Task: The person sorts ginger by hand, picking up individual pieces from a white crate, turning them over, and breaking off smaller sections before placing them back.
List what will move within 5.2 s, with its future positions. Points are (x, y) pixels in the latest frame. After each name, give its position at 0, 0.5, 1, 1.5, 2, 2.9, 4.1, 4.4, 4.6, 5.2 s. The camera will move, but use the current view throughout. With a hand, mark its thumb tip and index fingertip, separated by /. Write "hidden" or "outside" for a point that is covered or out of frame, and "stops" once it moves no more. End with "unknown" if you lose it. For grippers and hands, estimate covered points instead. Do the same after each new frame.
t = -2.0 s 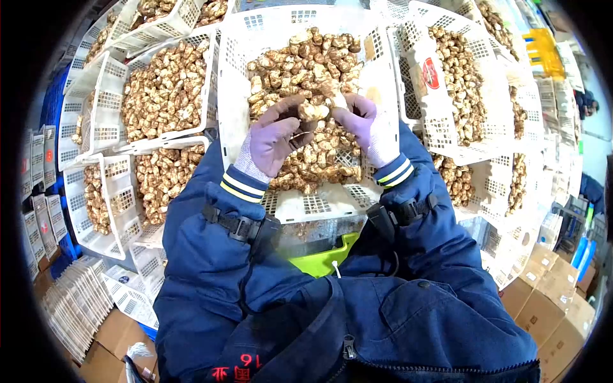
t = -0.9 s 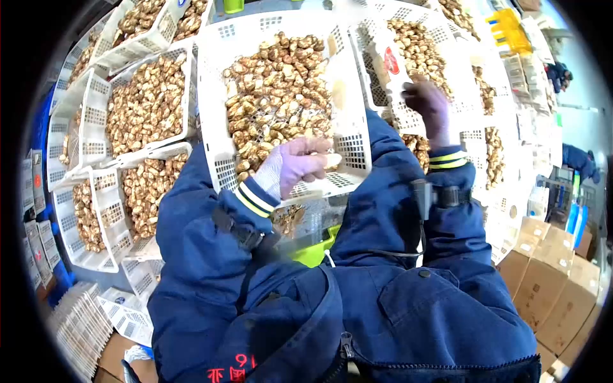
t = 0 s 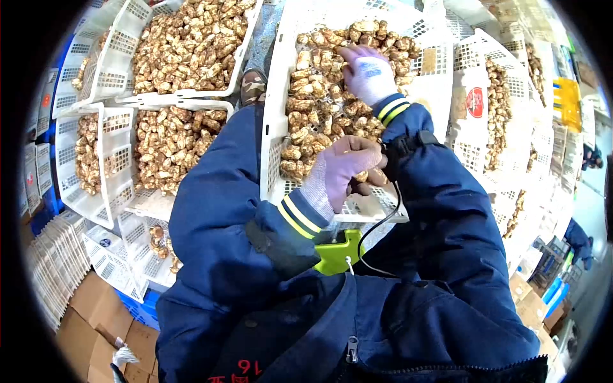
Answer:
handful of ginger pieces: (362, 174) (355, 163) (319, 146) (325, 141) (333, 134) (340, 140) (374, 153) (365, 141) (362, 144) (345, 122)
elongated ginger piece: hidden hidden hidden hidden hidden hidden (435, 141) (425, 146) (430, 159) (422, 191)
left hand: (374, 150)/(378, 152) (383, 172)/(384, 168) (327, 122)/(316, 102) (327, 118)/(334, 112) (337, 125)/(339, 103) (348, 124)/(350, 115) (360, 130)/(391, 124) (345, 110)/(387, 116) (339, 107)/(381, 109) (303, 98)/(349, 82)
right hand: (349, 69)/(345, 50) (344, 86)/(344, 78) (340, 86)/(338, 69) (317, 46)/(306, 30) (352, 81)/(349, 70) (307, 69)/(303, 52) (438, 129)/(433, 102) (432, 127)/(416, 105) (429, 139)/(414, 120) (366, 160)/(371, 150)

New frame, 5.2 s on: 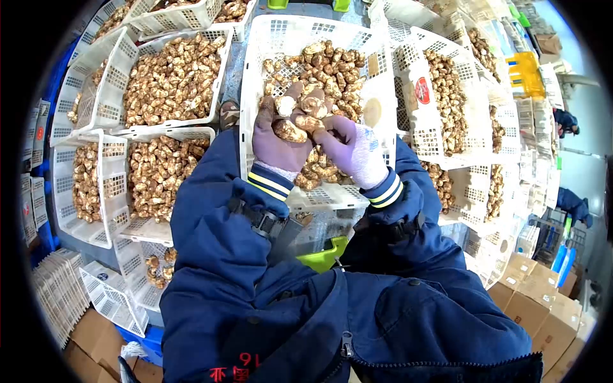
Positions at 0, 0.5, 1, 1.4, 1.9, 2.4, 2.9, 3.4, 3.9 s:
handful of ginger pieces: (299, 115) (153, 130) hidden hidden hidden hidden hidden hidden hidden
elongated ginger piece: (367, 151) (362, 173) (359, 168) (351, 132) (342, 125) (362, 119) (337, 124) (207, 99) hidden
small ginger piece: hidden hidden (336, 119) (308, 125) (330, 91) (357, 54) hidden hidden hidden
left hand: (265, 100)/(298, 86) (128, 122)/(135, 104) (341, 125)/(344, 109) (312, 118)/(320, 114) (341, 136)/(337, 148) (351, 65)/(353, 55) (331, 133)/(335, 138) (206, 107)/(229, 91) (290, 115)/(297, 115)
right hand: (318, 137)/(323, 132) (358, 143)/(349, 166) (351, 140)/(339, 157) (363, 130)/(348, 107) (352, 130)/(344, 106) (365, 131)/(357, 108) (354, 129)/(343, 112) (341, 144)/(337, 140) (313, 94)/(308, 82)

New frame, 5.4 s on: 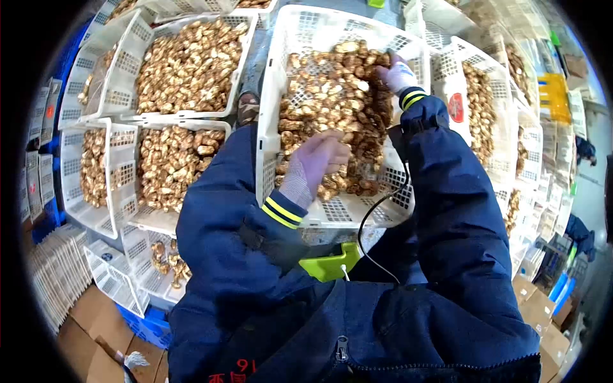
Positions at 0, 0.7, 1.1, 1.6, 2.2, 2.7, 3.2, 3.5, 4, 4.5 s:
brown-tipped ginger piece: hidden hidden hidden (314, 158) (320, 154) (341, 151) (332, 155) (334, 158) (329, 174) (318, 169)
stubby ginger piece: hidden hidden hidden (341, 92) (352, 120) (379, 132) (318, 45) hidden hidden hidden
left hand: (335, 140)/(340, 136) (335, 135)/(345, 137) (335, 139)/(345, 141) (310, 127)/(314, 126) (319, 141)/(323, 126) (334, 140)/(342, 128) (322, 138)/(329, 132) (323, 139)/(333, 134) (336, 149)/(337, 140) (320, 139)/(315, 122)
right hand: (377, 69)/(388, 52) (358, 75)/(357, 65) (317, 82)/(320, 70) (339, 109)/(335, 94) (366, 122)/(350, 120) (392, 135)/(373, 131) (383, 87)/(375, 66) (399, 105)/(398, 93) (370, 112)/(370, 105) (352, 95)/(357, 93)

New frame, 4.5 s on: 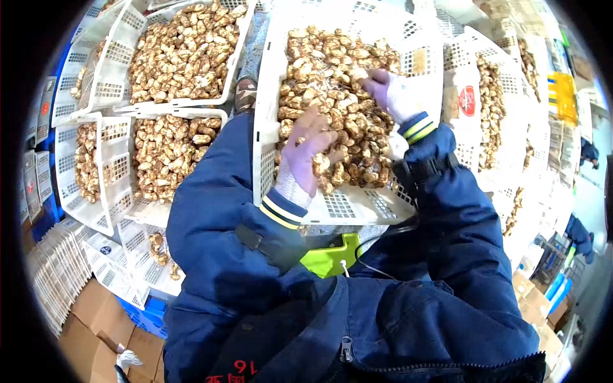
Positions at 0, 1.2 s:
left hand: (324, 132)/(318, 111) (331, 141)/(340, 128)
right hand: (359, 83)/(364, 80) (384, 117)/(380, 112)

